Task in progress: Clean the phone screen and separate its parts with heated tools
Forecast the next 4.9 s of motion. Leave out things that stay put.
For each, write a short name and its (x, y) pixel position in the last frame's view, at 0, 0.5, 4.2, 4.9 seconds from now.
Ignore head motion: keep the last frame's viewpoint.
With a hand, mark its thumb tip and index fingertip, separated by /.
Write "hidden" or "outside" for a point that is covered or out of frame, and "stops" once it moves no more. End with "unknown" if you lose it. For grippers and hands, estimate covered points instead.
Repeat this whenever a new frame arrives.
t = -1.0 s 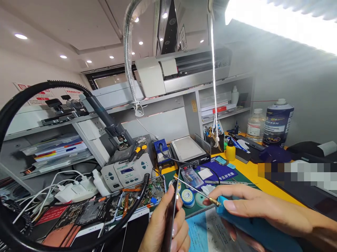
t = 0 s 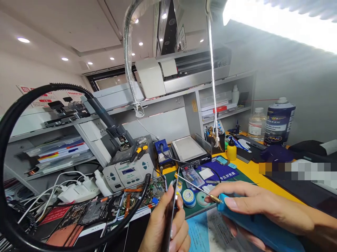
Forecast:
phone screen assembly: (170, 216) (157, 207) (173, 217) (175, 220)
blue glue remover tool with metal rod: (252, 225) (246, 211) (235, 245) (237, 251)
left hand: (168, 185)/(183, 204) (150, 188)/(176, 201) (166, 186)/(194, 197) (169, 189)/(197, 200)
right hand: (223, 200)/(207, 204) (215, 181)/(208, 188) (217, 229)/(211, 234) (212, 230)/(205, 224)

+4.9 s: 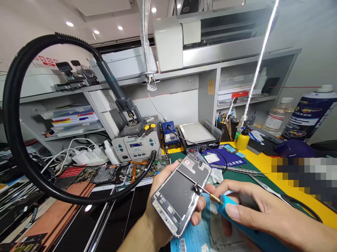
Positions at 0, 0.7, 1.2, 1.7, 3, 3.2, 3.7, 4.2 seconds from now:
phone screen assembly: (182, 191) (181, 191) (181, 192) (181, 193) (176, 187) (175, 187) (191, 193) (197, 194)
blue glue remover tool with metal rod: (245, 225) (246, 224) (245, 225) (246, 225) (246, 215) (246, 213) (247, 209) (247, 210)
left hand: (177, 164)/(207, 177) (177, 164)/(208, 182) (177, 163)/(210, 185) (176, 164)/(211, 189) (170, 157)/(202, 183) (169, 158)/(203, 186) (178, 164)/(207, 178) (184, 168)/(198, 169)
right hand: (222, 204)/(211, 199) (226, 205)/(217, 208) (224, 206)/(214, 203) (223, 205)/(215, 204) (230, 199)/(219, 201) (229, 197)/(217, 196) (228, 189)/(217, 192) (230, 192)/(219, 192)

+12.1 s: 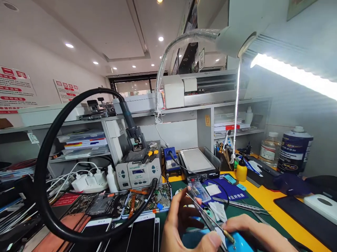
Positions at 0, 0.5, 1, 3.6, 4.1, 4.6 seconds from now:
phone screen assembly: (206, 218) (206, 215) (204, 211) (195, 208) (189, 205) (196, 206)
blue glue remover tool with metal rod: hidden (241, 248) (239, 245) hidden hidden (244, 239)
left hand: (205, 222)/(190, 191) (209, 218)/(189, 193) (208, 215)/(189, 192) (204, 214)/(170, 191) (198, 209)/(165, 191) (206, 215)/(177, 187)

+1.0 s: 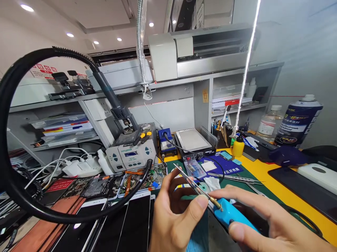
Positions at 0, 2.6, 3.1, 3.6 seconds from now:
phone screen assembly: (198, 189) (188, 186) (181, 184) (189, 184)
blue glue remover tool with metal rod: (235, 219) hidden hidden (239, 211)
left hand: (203, 194)/(183, 171) (198, 192)/(161, 171) (191, 188)/(155, 172) (200, 194)/(169, 167)

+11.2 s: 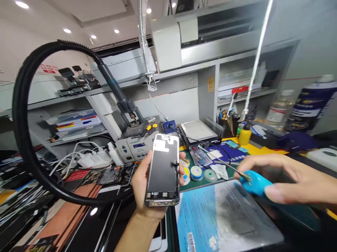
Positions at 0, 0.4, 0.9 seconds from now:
blue glue remover tool with metal rod: (269, 194) (243, 160) (271, 148)
left hand: (154, 151)/(176, 147) (152, 151)/(164, 142) (156, 153)/(168, 144)
right hand: (265, 199)/(240, 182) (230, 149)/(232, 143) (257, 129)/(250, 128)

